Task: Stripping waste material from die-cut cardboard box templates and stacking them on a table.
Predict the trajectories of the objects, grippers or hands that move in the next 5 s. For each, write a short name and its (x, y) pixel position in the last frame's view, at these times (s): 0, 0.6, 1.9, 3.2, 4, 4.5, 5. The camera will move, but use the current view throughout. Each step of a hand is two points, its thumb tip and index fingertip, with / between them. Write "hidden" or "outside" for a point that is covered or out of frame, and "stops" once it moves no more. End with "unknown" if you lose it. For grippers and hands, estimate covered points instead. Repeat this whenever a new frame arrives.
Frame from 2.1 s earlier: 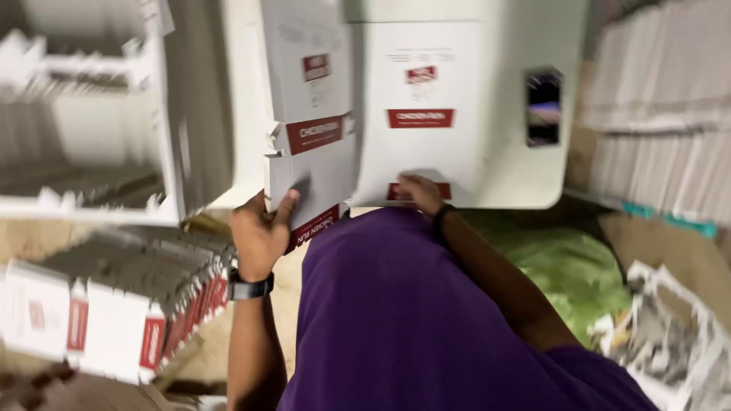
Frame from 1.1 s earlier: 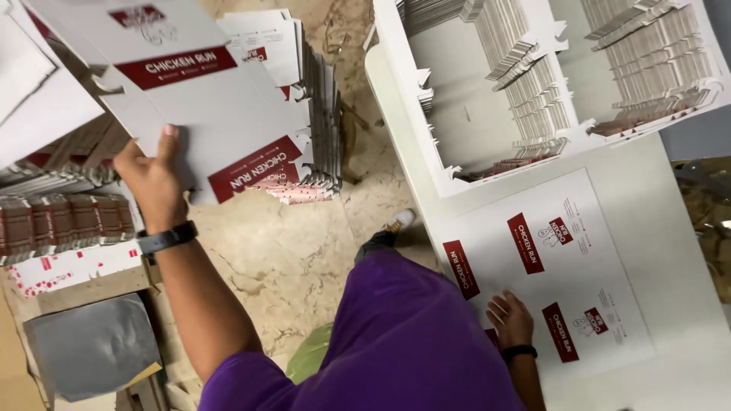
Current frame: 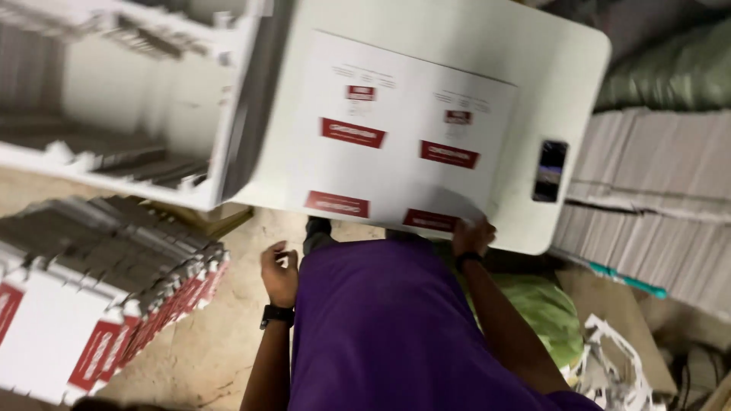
printed die-cut cardboard sheets: (402, 139) (366, 146) (374, 156) (370, 138) (375, 143) stops
left hand: (293, 252)/(284, 244) (404, 231)/(400, 241) (402, 240)/(397, 240) (421, 245)/(458, 202) (426, 237)/(464, 202) (424, 231)/(465, 199) (423, 227)/(465, 198)
right hand: (461, 220)/(476, 218) (460, 245)/(454, 242) (414, 232)/(417, 174) (445, 247)/(422, 249) (444, 247)/(416, 262) (438, 228)/(425, 246) (443, 235)/(428, 245)

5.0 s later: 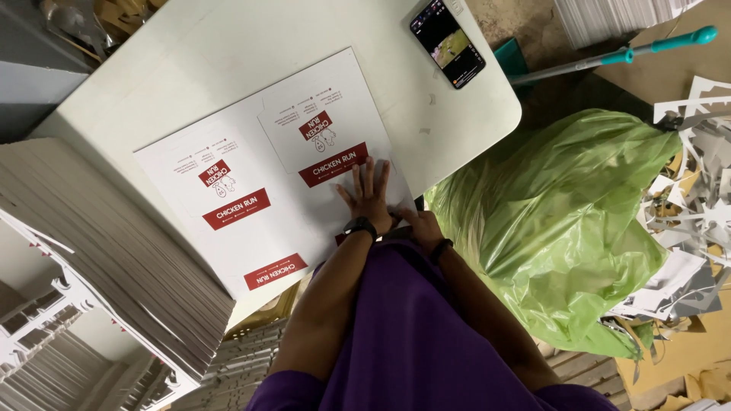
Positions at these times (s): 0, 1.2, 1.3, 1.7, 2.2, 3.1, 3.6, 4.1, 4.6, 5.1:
left hand: (378, 215)/(385, 162) (373, 191)/(361, 167) (364, 186)/(349, 166) (367, 112)/(303, 100) (362, 113)/(294, 98) (363, 116)/(299, 101) (364, 115)/(298, 98) (363, 115)/(297, 97) stops
right hand: (400, 207)/(399, 222) (363, 145)/(385, 126) (369, 138)/(387, 124) (372, 121)/(379, 128) (373, 122)/(384, 132) (378, 121)/(385, 129) (371, 112)/(381, 121) (366, 109)/(379, 119) (368, 111)/(382, 118) (361, 104)/(373, 105)

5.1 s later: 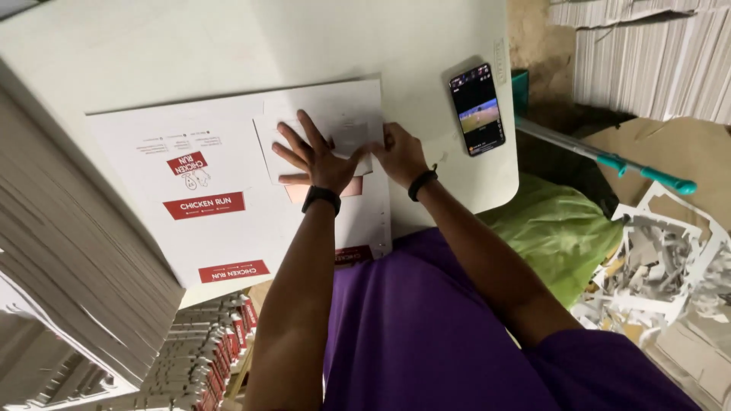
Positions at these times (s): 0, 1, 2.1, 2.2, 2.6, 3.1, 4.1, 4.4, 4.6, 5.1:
printed die-cut cardboard sheets: (257, 188) (254, 190) (252, 185) (252, 188) (247, 195) (244, 194) (162, 203) (150, 213) (147, 219) (151, 244)
white and red die-cut box blanks: hidden hidden hidden hidden hidden (322, 191) (313, 172) (312, 169) (313, 168) (307, 164)
left hand: (366, 148)/(299, 112) (355, 163)/(306, 120) (365, 179)/(315, 117) (366, 180)/(314, 117) (303, 142)/(260, 128) (257, 128)/(229, 103) (239, 207)/(229, 223) (209, 229)/(218, 251) (208, 239)/(213, 265) (200, 266)/(210, 293)
right hand: (367, 143)/(379, 146) (359, 152)/(358, 164) (381, 134)/(365, 156) (373, 140)/(364, 146) (349, 154)/(347, 154) (363, 162)/(362, 158) (278, 190)/(293, 205) (278, 192)/(296, 204) (281, 190)/(296, 200) (278, 185)/(293, 192)

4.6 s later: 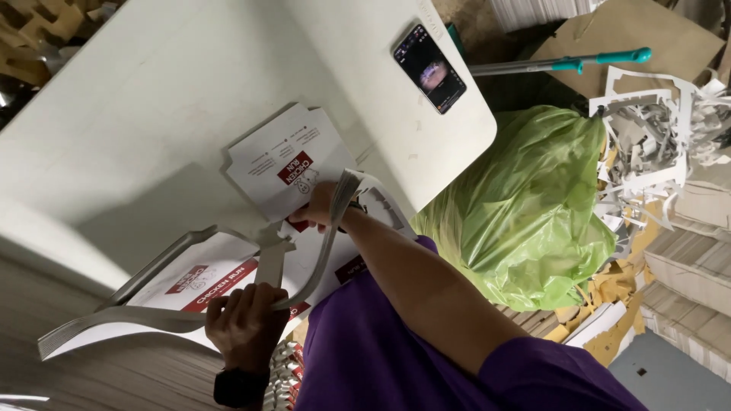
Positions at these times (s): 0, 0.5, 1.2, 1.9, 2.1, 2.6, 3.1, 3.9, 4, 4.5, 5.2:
printed die-cut cardboard sheets: (188, 297) (204, 316) (205, 306) (200, 301) (198, 300) (194, 298) (201, 296) (169, 317) (192, 284) (229, 251) (284, 251)
white and red die-cut box blanks: (311, 188) (308, 186) (308, 189) (311, 187) (311, 186) (310, 184) (319, 196) (313, 201) (314, 207) (318, 217) (373, 198)
left hand: (251, 291)/(267, 313) (258, 318)/(278, 338) (253, 295)/(274, 320) (247, 295)/(268, 317) (243, 295)/(264, 317) (240, 293)/(261, 315) (242, 271)/(251, 293) (250, 265)/(222, 273) (282, 260)/(201, 247) (312, 275)/(304, 309) (359, 269)/(361, 264)
right hand: (291, 222)/(309, 225) (287, 217)/(303, 218) (287, 223)/(302, 192) (285, 219)/(307, 227) (285, 220)/(314, 231) (288, 214)/(309, 226) (308, 217)/(317, 235) (300, 251)/(330, 247) (303, 257)/(330, 254) (311, 261)/(337, 258) (369, 258)/(393, 249)

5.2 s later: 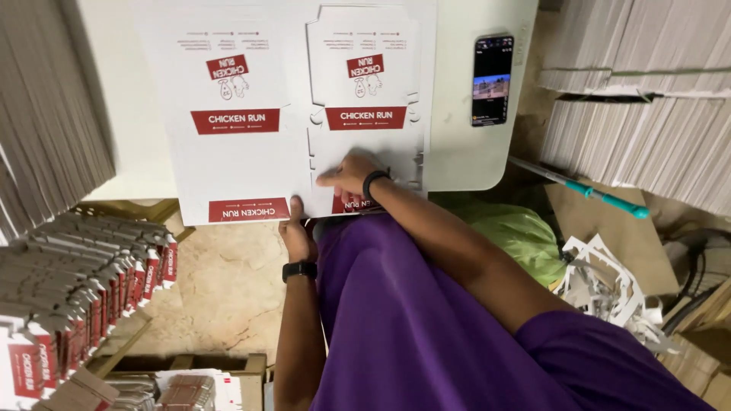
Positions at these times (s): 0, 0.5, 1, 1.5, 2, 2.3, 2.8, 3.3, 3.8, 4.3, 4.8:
printed die-cut cardboard sheets: (249, 118) (253, 127) (254, 130) (251, 126) (249, 126) (240, 133) (242, 114) (246, 98) (258, 106) (266, 112) (253, 109)
left hand: (296, 190)/(299, 196) (305, 195)/(306, 197) (339, 195)/(322, 194) (348, 202)/(346, 209) (307, 192)/(316, 202) (308, 198)/(321, 216) (296, 188)/(306, 207) (295, 183)/(310, 198) (408, 218)/(408, 171) (411, 219)/(411, 174) (381, 197)/(397, 177)
right hand: (314, 181)/(339, 196) (315, 186)/(336, 189) (321, 196)/(348, 204) (325, 202)/(352, 207) (326, 202)/(351, 203) (329, 196)/(350, 199) (354, 173)/(360, 170) (416, 170)/(429, 161) (407, 178)/(416, 172) (413, 184)/(404, 169) (401, 183)/(393, 171)

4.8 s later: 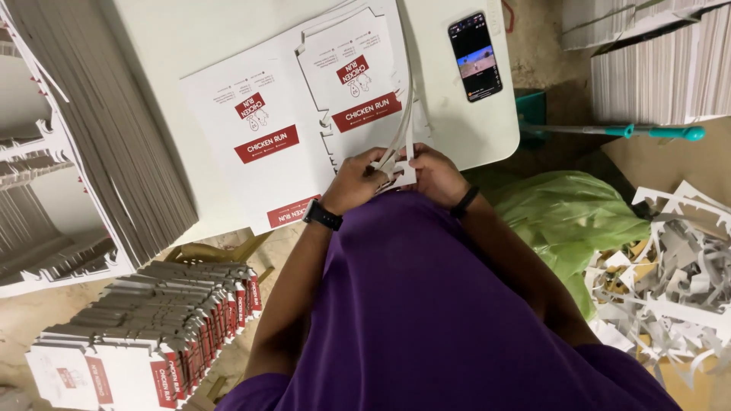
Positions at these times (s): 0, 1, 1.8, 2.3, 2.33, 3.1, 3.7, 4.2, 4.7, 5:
printed die-cut cardboard sheets: (268, 131) (267, 129) (268, 126) (264, 125) (263, 125) (264, 124) (270, 126) (263, 124) (259, 124) (254, 123)
left hand: (386, 175)/(397, 155) (399, 189)/(388, 156) (382, 183)/(371, 147) (375, 189)/(373, 156) (382, 188)/(380, 156) (345, 181)/(332, 149) (412, 191)/(401, 160) (368, 191)/(361, 160) (376, 189)/(368, 156) (339, 186)/(330, 150)
right hand: (406, 163)/(399, 155) (394, 163)/(392, 155) (396, 178)/(393, 156) (424, 146)/(406, 152) (423, 144)/(403, 150) (416, 159)/(412, 153) (406, 129)/(387, 142) (422, 175)/(428, 178) (398, 162)/(402, 171) (412, 153)/(421, 162)

